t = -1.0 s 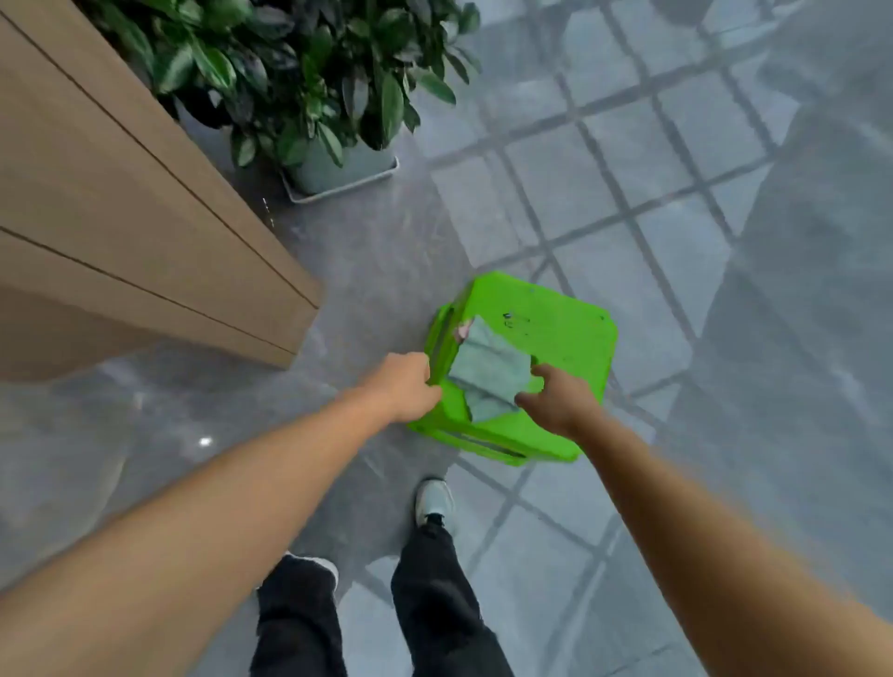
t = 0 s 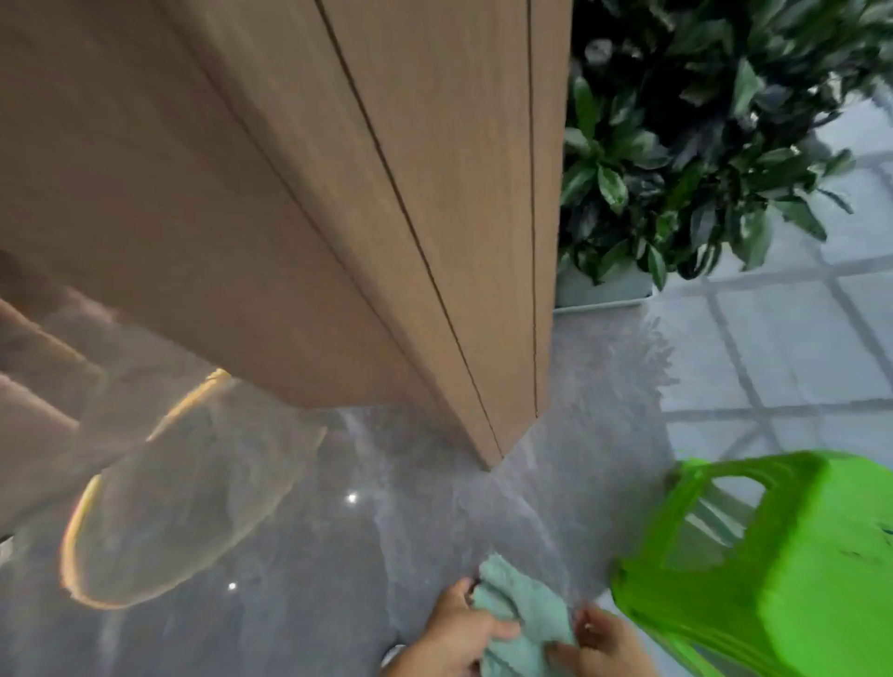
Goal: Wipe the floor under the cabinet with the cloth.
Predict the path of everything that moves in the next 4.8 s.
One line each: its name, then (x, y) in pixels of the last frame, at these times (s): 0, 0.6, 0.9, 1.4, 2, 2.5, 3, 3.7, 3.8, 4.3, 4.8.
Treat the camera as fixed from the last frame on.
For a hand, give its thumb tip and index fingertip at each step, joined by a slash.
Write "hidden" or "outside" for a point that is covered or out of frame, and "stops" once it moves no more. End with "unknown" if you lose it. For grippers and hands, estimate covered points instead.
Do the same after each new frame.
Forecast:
light green cloth: (523, 618) (522, 492) (527, 460) (554, 421) (567, 434) (538, 458) (441, 481) (442, 477) (416, 446) (476, 500) (492, 510)
left hand: (523, 640)/(513, 595) (524, 502)/(520, 489) (523, 480)/(518, 474) (490, 521)/(443, 497) (492, 521)/(443, 496) (458, 534)/(416, 510) (422, 535)/(390, 527) (422, 535)/(392, 530) (422, 535)/(391, 530) (421, 534)/(392, 527) (498, 502)/(504, 506)
right hand: (537, 650)/(532, 630) (551, 478)/(538, 459) (544, 452)/(550, 431) (533, 429)/(562, 408) (552, 452)/(586, 426) (535, 481)/(552, 451) (440, 514)/(435, 482) (442, 514)/(442, 478) (412, 473)/(413, 441) (481, 542)/(475, 506) (503, 515)/(501, 507)

